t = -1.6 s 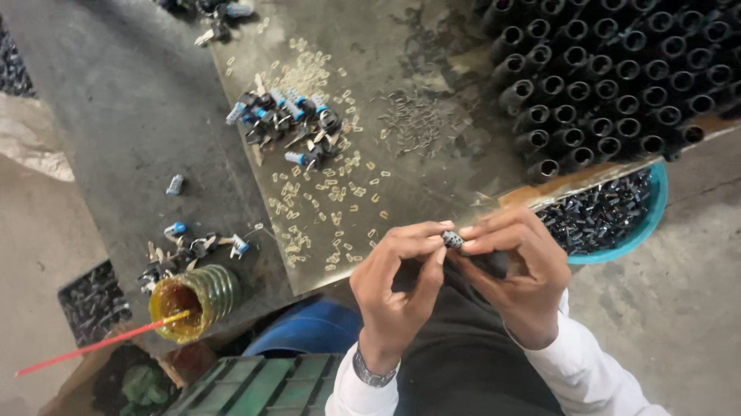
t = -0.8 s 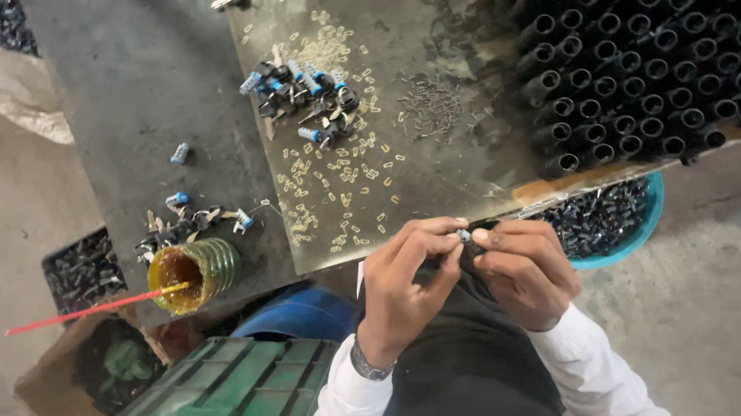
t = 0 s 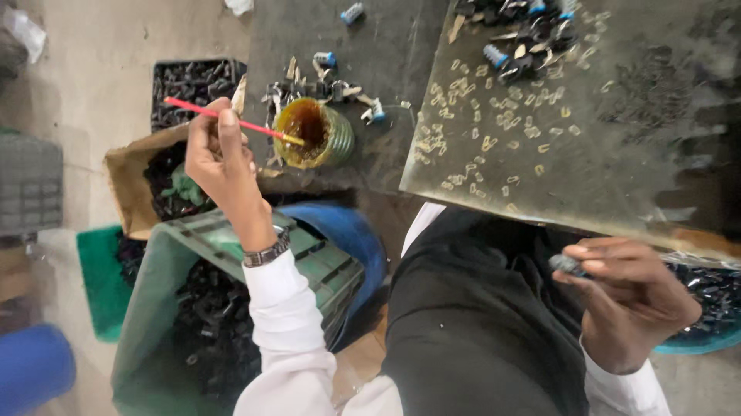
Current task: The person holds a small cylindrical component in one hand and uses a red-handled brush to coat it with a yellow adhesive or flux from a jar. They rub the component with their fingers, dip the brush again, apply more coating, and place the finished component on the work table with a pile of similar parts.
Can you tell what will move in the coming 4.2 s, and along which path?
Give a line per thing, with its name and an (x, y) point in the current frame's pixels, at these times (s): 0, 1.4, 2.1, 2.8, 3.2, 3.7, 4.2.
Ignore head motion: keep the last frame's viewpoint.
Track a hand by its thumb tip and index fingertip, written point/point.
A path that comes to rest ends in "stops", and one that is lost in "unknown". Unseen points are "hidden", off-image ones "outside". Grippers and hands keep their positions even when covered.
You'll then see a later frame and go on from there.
red-handled brush: (234, 120) (469, 200) (497, 199) (225, 182) (242, 110) stops
blue-collared lock cylinder with key: (567, 266) (563, 253) (591, 253) (658, 285) hidden hidden hidden
blue-collared lock cylinder with key: (497, 57) (497, 57) (497, 57) (497, 57) (497, 57) (478, 91) (532, 268)
left hand: (222, 112)/(222, 107) (436, 178)/(437, 186) (482, 179)/(477, 186) (196, 186)/(211, 182) (323, 154)/(304, 147) (482, 102)/(481, 83) (556, 209)/(573, 187)
right hand: (571, 267)/(590, 262) (558, 271)/(597, 268) (574, 266)/(618, 269) (648, 304)/(678, 311) (683, 288)/(717, 286) (620, 283)/(636, 287) (555, 276)/(538, 260)

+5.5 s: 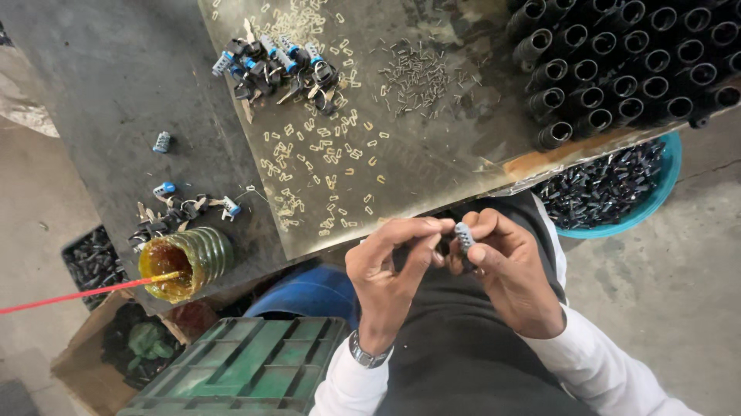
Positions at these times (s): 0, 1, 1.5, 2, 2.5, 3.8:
red-handled brush: (89, 294) (89, 294) (89, 294) (88, 299) (241, 297) (214, 306)
blue-collared lock cylinder with key: (464, 237) (455, 237) (460, 246) (447, 257) (410, 251) (459, 232)
left hand: (430, 236)/(431, 224) (443, 242)/(437, 233) (255, 307)/(263, 297) (81, 292)/(94, 288) (212, 303)/(237, 292) (191, 322)/(211, 306)
right hand: (474, 249)/(477, 238) (456, 256)/(465, 241) (467, 257)/(465, 246) (452, 266)/(445, 253) (423, 261)/(423, 252) (476, 244)/(474, 235)

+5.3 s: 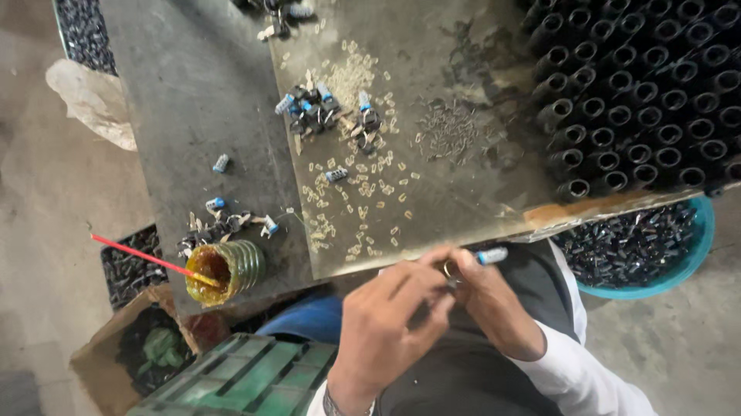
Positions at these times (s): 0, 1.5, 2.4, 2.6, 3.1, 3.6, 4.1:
red-handled brush: (156, 261) (156, 261) (156, 261) (156, 261) (156, 261) (156, 261) (115, 317)
blue-collared lock cylinder with key: (490, 257) (480, 265) (462, 269) (462, 267) (459, 277) (453, 270) (453, 277)
left hand: (443, 293)/(436, 280) (446, 270)/(445, 260) (445, 265)/(445, 255) (445, 265)/(446, 254) (370, 284)/(351, 263) (103, 258)/(120, 256) (92, 322)/(121, 312)
right hand: (465, 256)/(426, 267) (478, 279)/(477, 265) (463, 284)/(463, 252) (466, 283)/(464, 251) (475, 277)/(460, 255) (463, 280)/(455, 245) (458, 286)/(473, 262)

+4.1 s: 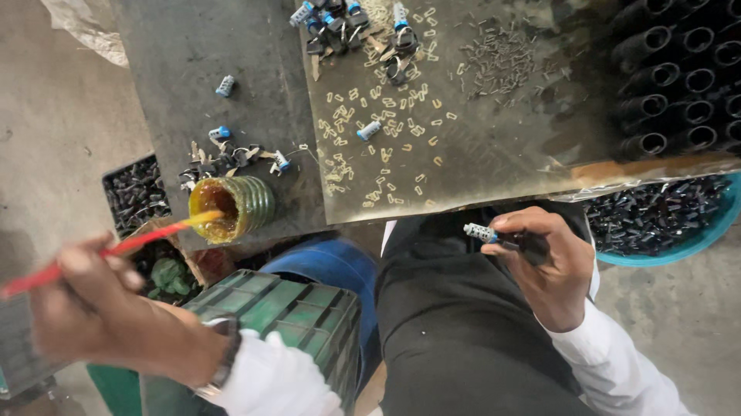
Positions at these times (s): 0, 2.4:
red-handled brush: (112, 251) (178, 220)
left hand: (88, 254)/(120, 245) (393, 101)/(378, 73)

